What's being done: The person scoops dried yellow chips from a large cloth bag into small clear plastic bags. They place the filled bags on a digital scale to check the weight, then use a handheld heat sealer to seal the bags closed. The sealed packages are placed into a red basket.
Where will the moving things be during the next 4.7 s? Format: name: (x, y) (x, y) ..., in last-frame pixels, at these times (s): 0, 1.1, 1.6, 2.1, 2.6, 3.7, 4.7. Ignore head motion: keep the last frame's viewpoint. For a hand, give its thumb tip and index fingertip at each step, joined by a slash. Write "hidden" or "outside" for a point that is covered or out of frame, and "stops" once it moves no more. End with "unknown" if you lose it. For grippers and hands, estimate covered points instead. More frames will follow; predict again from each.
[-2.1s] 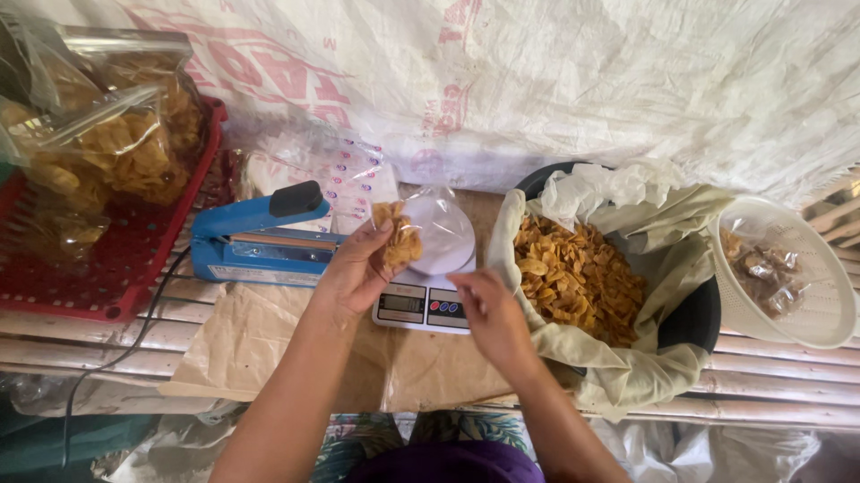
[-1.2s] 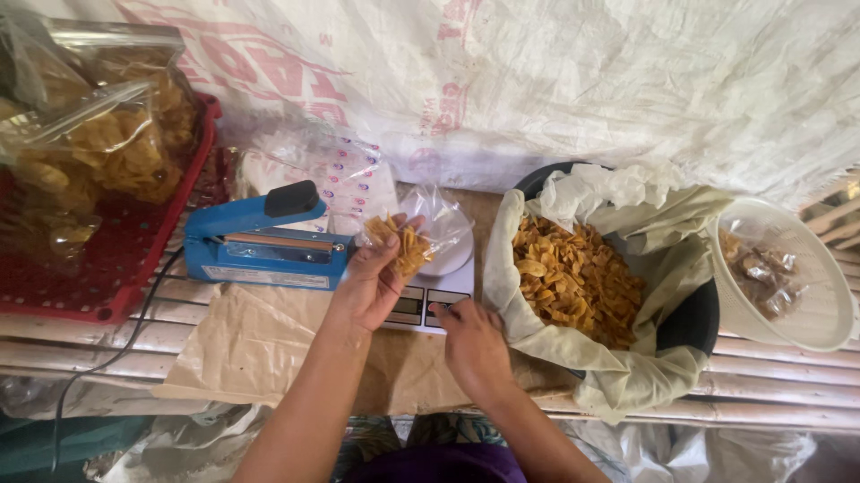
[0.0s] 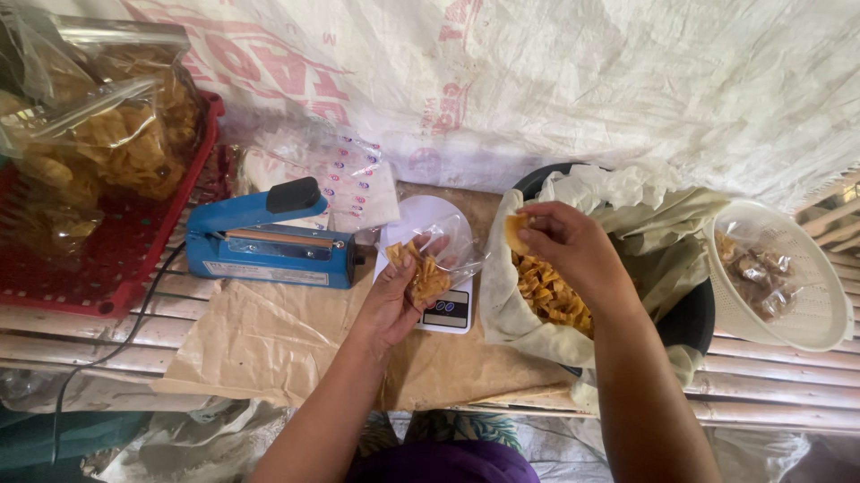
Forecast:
small clear plastic bag of chips: (427, 268) (426, 271) (432, 270) (438, 267) (448, 272) (405, 248) (448, 259)
left hand: (409, 257)/(426, 240) (391, 259)/(427, 248) (396, 256)/(431, 247) (409, 256)/(434, 234) (405, 261)/(442, 240) (377, 242)/(397, 226) (434, 249)/(438, 232)
right hand: (525, 236)/(519, 216) (532, 213)/(531, 205) (557, 252)/(561, 244) (561, 231)/(556, 225) (479, 228)/(477, 218) (468, 342)/(441, 306) (467, 243)/(470, 236)

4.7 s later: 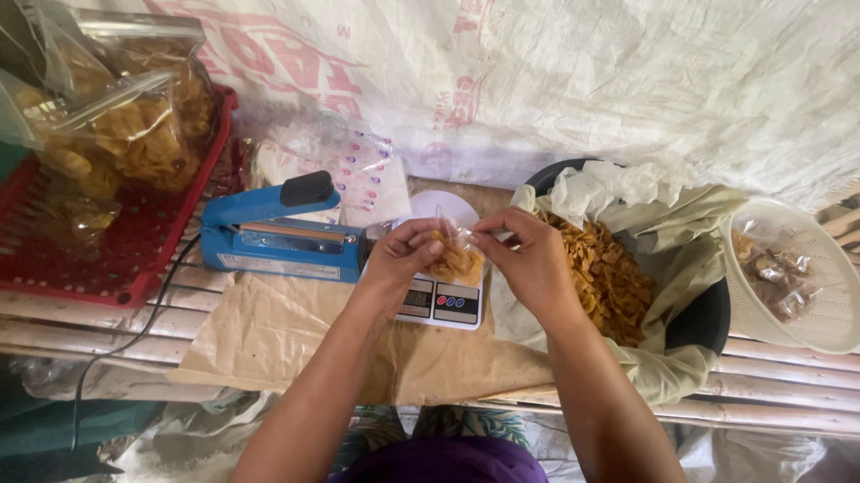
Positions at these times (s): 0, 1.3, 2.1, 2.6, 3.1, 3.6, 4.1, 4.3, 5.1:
small clear plastic bag of chips: (454, 254) (450, 202) (437, 219) (437, 221) (446, 218) (459, 232) (456, 234) (457, 235) (468, 241)
left hand: (440, 244)/(445, 226) (433, 193)/(440, 188) (409, 257)/(425, 230) (416, 270)/(437, 260) (443, 244)/(450, 230) (451, 222)/(458, 214) (445, 218)/(457, 208) (448, 216)/(462, 205) (456, 228)/(470, 214)
right hand: (473, 238)/(477, 230) (481, 195)/(473, 184) (486, 264)/(480, 253) (574, 244)/(564, 236) (563, 261)/(558, 251) (518, 248)/(514, 240) (530, 227)/(526, 220) (550, 243)/(545, 236) (484, 248)/(494, 242)

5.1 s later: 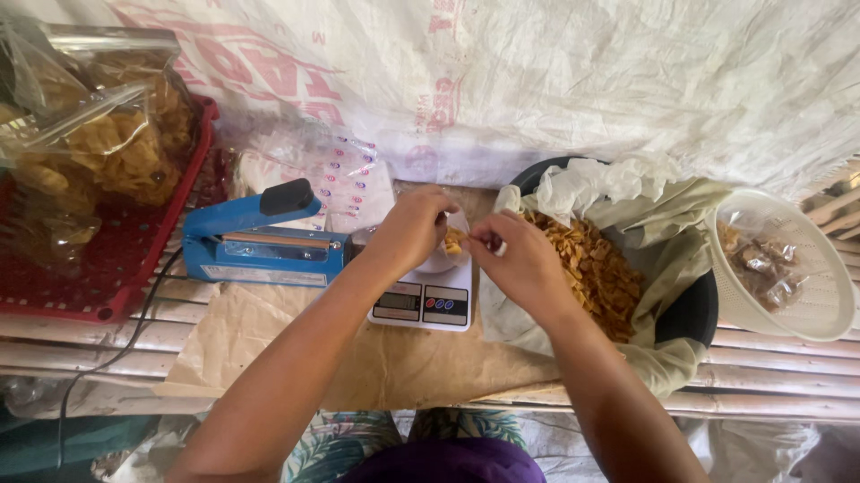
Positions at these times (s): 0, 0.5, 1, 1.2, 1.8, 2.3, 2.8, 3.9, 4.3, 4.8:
small clear plastic bag of chips: (453, 239) (441, 242) (435, 245) (434, 245) (434, 245) (436, 244) (435, 246) (457, 241) (456, 228) (442, 219)
left hand: (439, 227)/(453, 212) (430, 226)/(443, 217) (404, 279)/(423, 272) (392, 282)/(415, 272) (387, 305)/(417, 284) (392, 300)/(426, 277) (395, 286)/(422, 261) (447, 218)/(443, 216) (450, 222)/(452, 204) (419, 224)/(431, 205)
right hand: (468, 245)/(477, 239) (461, 236)/(463, 234) (497, 274)/(492, 268) (491, 295)/(483, 284) (469, 310)/(459, 303) (529, 262)/(540, 259) (526, 266)/(527, 266) (477, 246)/(487, 240) (468, 228)/(473, 224) (467, 208)/(469, 216)

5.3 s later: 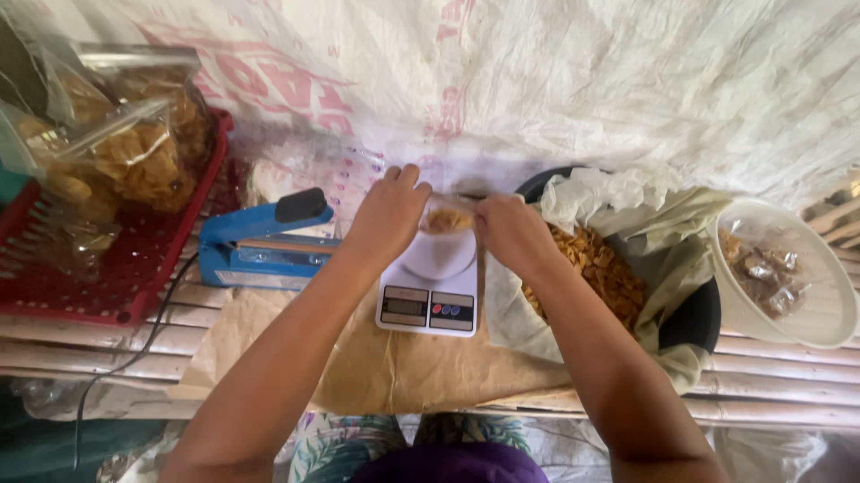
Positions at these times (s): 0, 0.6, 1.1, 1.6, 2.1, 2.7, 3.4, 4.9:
small clear plastic bag of chips: (447, 217) (439, 246) (437, 248) (442, 240) (439, 254) (451, 246) (446, 245) (440, 246)
left hand: (414, 211)/(420, 204) (403, 273)/(431, 262) (399, 271)/(428, 262) (408, 269)/(411, 264) (422, 263)/(417, 251) (438, 225)/(432, 185) (421, 215)/(436, 221) (401, 217)/(409, 218)
right hand: (477, 225)/(475, 225) (508, 256)/(503, 248) (557, 257)/(549, 240) (471, 284)/(465, 271) (472, 266)/(482, 268) (484, 233)/(498, 192) (476, 227)/(466, 219) (486, 236)/(481, 228)

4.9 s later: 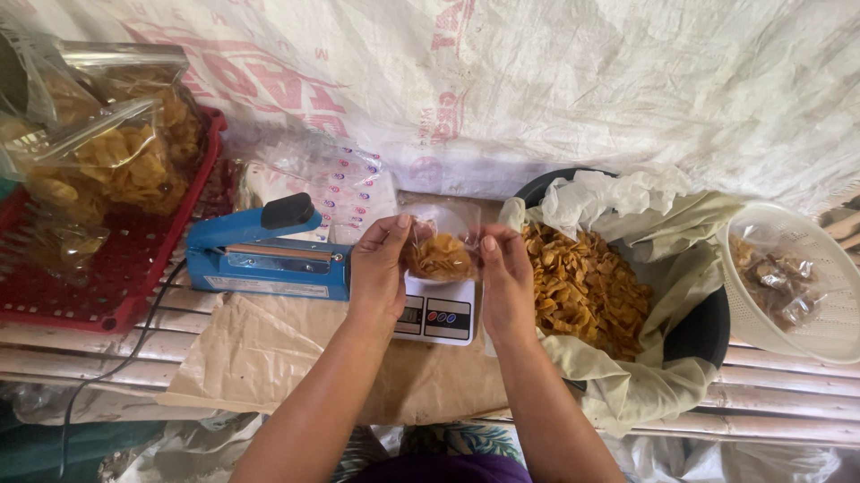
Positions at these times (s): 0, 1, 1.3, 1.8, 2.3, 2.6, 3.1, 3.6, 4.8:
small clear plastic bag of chips: (442, 250) (429, 249) (385, 260) (353, 204) (238, 259) (249, 257) (264, 255) (265, 266) (274, 267)
left hand: (403, 220)/(410, 221) (396, 214)/(410, 223) (345, 221)/(358, 232) (293, 288)/(298, 271) (251, 293)/(245, 275) (269, 274)/(260, 259) (279, 271)/(262, 263) (280, 277)/(253, 266) (295, 278)/(262, 260)
right hand: (489, 240)/(484, 232) (459, 220)/(446, 215) (413, 220)/(402, 225) (361, 195)/(358, 184) (299, 279)/(267, 270) (307, 281)/(275, 273) (312, 210)/(295, 182) (296, 261)/(279, 235) (297, 257)/(280, 234)

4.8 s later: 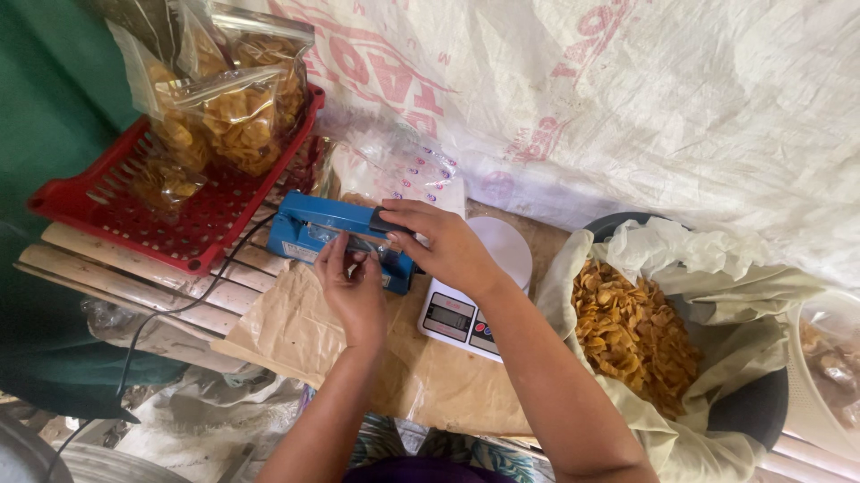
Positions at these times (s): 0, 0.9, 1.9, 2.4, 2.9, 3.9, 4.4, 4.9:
small clear plastic bag of chips: (363, 241) (361, 239) (363, 205) (363, 208) (363, 209) (361, 239) (370, 238) (465, 266)
left hand: (372, 255)/(348, 232) (375, 262)/(329, 228) (370, 260)/(323, 240) (358, 247)/(367, 267) (368, 250)/(369, 264) (372, 247)/(376, 260) (372, 249)/(379, 258) (461, 241)/(465, 242)
right hand: (392, 238)/(382, 213) (395, 242)/(386, 217) (397, 244)/(390, 223) (400, 247)/(390, 227) (400, 254)/(391, 227) (398, 237)/(380, 212) (404, 231)/(403, 182) (478, 256)/(471, 249)

